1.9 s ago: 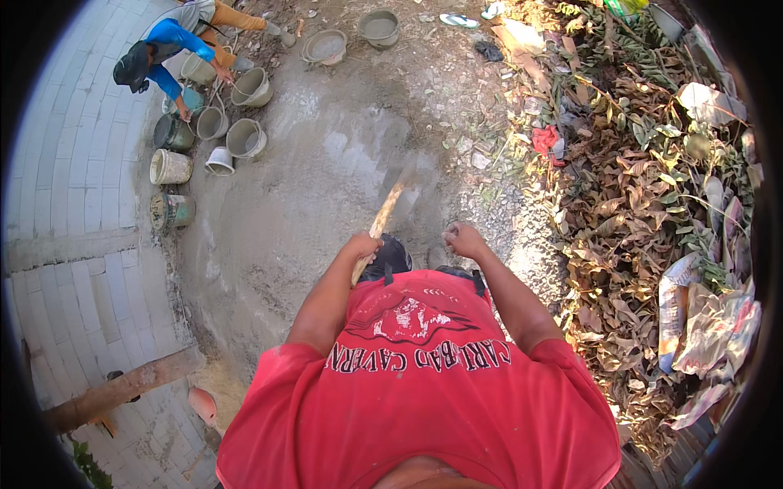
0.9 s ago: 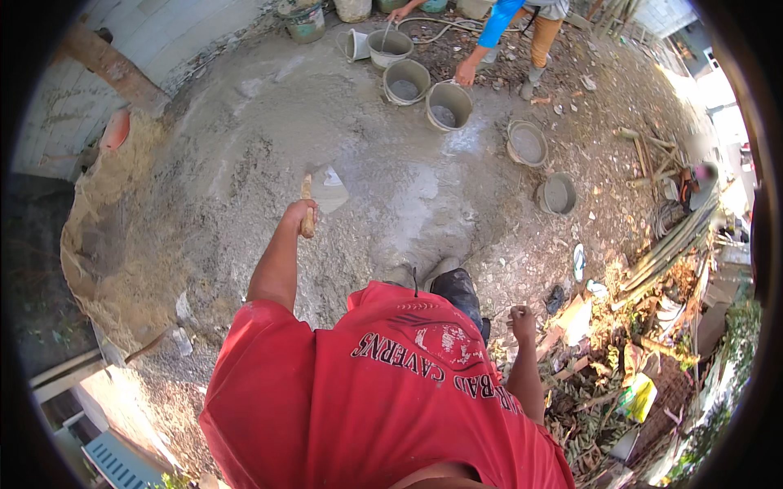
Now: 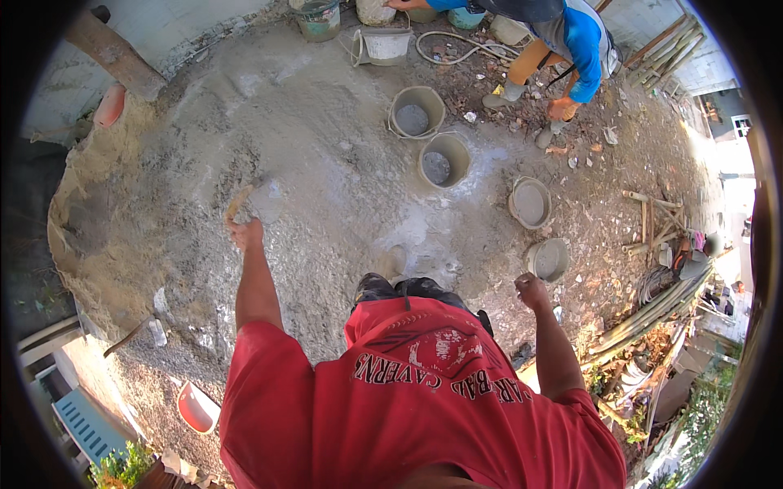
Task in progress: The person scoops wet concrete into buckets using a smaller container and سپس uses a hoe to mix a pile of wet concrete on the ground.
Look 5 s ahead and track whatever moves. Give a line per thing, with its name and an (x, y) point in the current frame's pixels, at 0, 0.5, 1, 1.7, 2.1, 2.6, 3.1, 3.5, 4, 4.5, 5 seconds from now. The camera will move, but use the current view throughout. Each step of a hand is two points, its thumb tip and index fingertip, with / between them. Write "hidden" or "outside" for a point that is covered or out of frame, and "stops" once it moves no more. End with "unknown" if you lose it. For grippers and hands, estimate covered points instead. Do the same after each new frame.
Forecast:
gray cement bucket: (443, 161) (443, 161) (443, 161) (443, 161) (443, 161) (443, 161) (443, 161) (443, 161) (443, 161) (510, 172) (541, 272)
gray cement bucket: (416, 114) (416, 114) (416, 114) (416, 114) (416, 114) (416, 114) (416, 114) (416, 114) (416, 114) (456, 126) (526, 216)
left hand: (251, 219)/(226, 217) (331, 323)/(336, 317) (319, 384)/(334, 333) (342, 323)/(340, 317) (445, 232)/(444, 210) (719, 195)/(709, 205) (481, 139)/(479, 139) (389, 172)/(388, 173) (383, 141)/(386, 148) (446, 108)/(449, 116) (509, 198)/(507, 202)
right hand: (516, 282)/(519, 282) (443, 305)/(449, 297) (465, 291)/(469, 291) (477, 260)/(481, 254) (492, 258)/(493, 257) (513, 240)/(515, 239) (513, 186)/(515, 188) (500, 204)/(504, 207) (465, 144)/(477, 143) (493, 192)/(490, 196) (519, 285)/(515, 288)

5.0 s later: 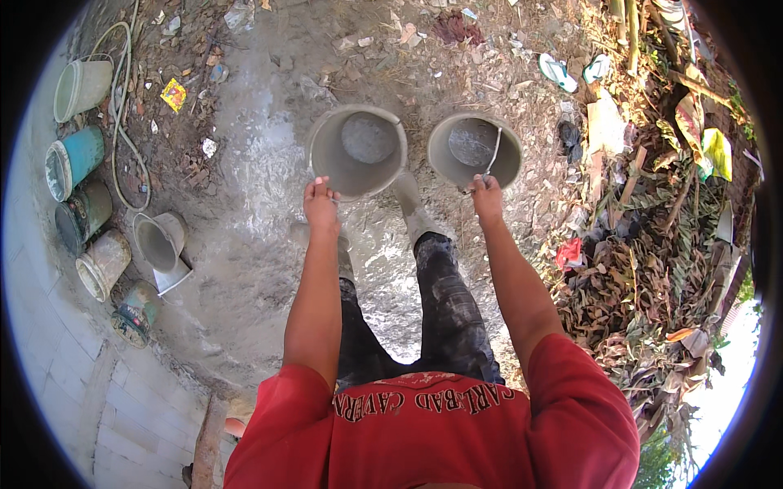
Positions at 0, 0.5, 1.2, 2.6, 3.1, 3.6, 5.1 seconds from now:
small white bucket: (171, 276) (171, 276) (171, 276) (170, 272) (227, 368) (447, 368) (379, 410)
gray cement bucket: (475, 152) (473, 176) (480, 143) stops
gray cement bucket: (357, 152) (398, 121) (387, 129) stops
left hand: (318, 178)/(325, 179) (420, 136)/(418, 138) (273, 365)/(272, 361) (177, 285)/(181, 282) (234, 384)/(232, 378) (429, 374)/(430, 369) (401, 433)/(393, 429)
right hand: (474, 177)/(475, 180) (499, 202)/(493, 201) (322, 254)/(330, 241) (171, 299)/(160, 275) (186, 309)/(178, 284) (237, 274)/(244, 268) (358, 366)/(335, 350)

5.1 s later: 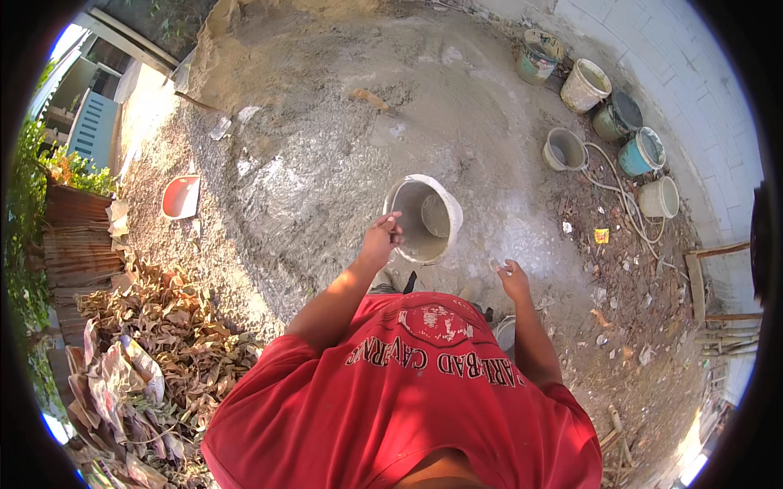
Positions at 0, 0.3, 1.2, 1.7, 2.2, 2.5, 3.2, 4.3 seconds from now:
wooden-handled hoe: (373, 101) (373, 101) (387, 105) (378, 113) (376, 66) (365, 49) stops
small white bucket: (422, 219) (258, 247) (268, 305) (242, 253) (205, 211) (190, 190) (234, 110) (309, 180)
left hand: (392, 219)/(399, 215) (275, 254)/(280, 248) (262, 325)/(268, 326) (236, 282)/(240, 283) (207, 242)/(211, 243) (200, 218)/(204, 220) (251, 121)/(257, 120) (332, 169)/(343, 174)
right hand: (497, 265)/(508, 258) (459, 279)/(468, 275) (370, 86)/(381, 96) (364, 117)/(365, 120) (362, 61)/(367, 61) (335, 74)/(343, 62) (333, 186)/(342, 188) (345, 226)/(355, 238)

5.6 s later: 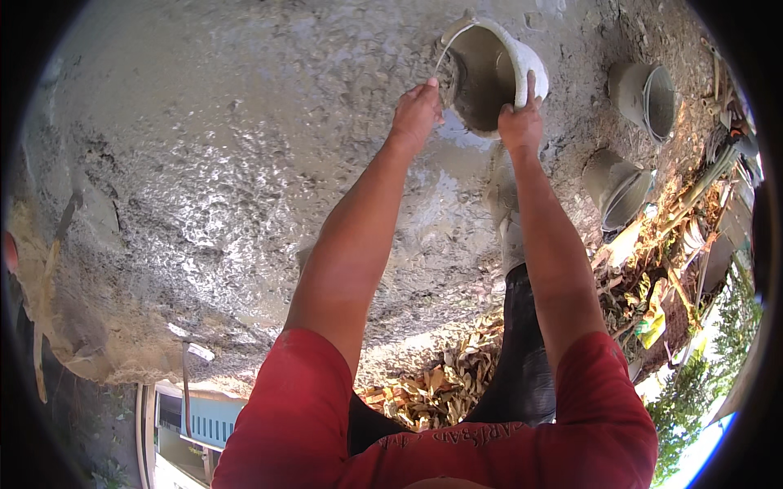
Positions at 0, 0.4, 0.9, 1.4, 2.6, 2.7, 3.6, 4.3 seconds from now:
small white bucket: (492, 77) (249, 165) (378, 262) (646, 271) (553, 202) (538, 199) (214, 224) (643, 204)
left hand: (435, 77)/(437, 102) (221, 212)/(220, 227) (451, 331)/(432, 344) (647, 280)/(643, 271) (534, 206)/(533, 206) (510, 205)/(511, 209) (230, 271)/(225, 275) (661, 247)/(655, 235)
right hand: (509, 109)/(534, 74) (277, 190)/(291, 135) (405, 261)/(409, 250) (635, 291)/(635, 287) (551, 227)/(570, 203) (536, 228)/(560, 205) (265, 229)/(269, 207) (635, 232)/(636, 230)

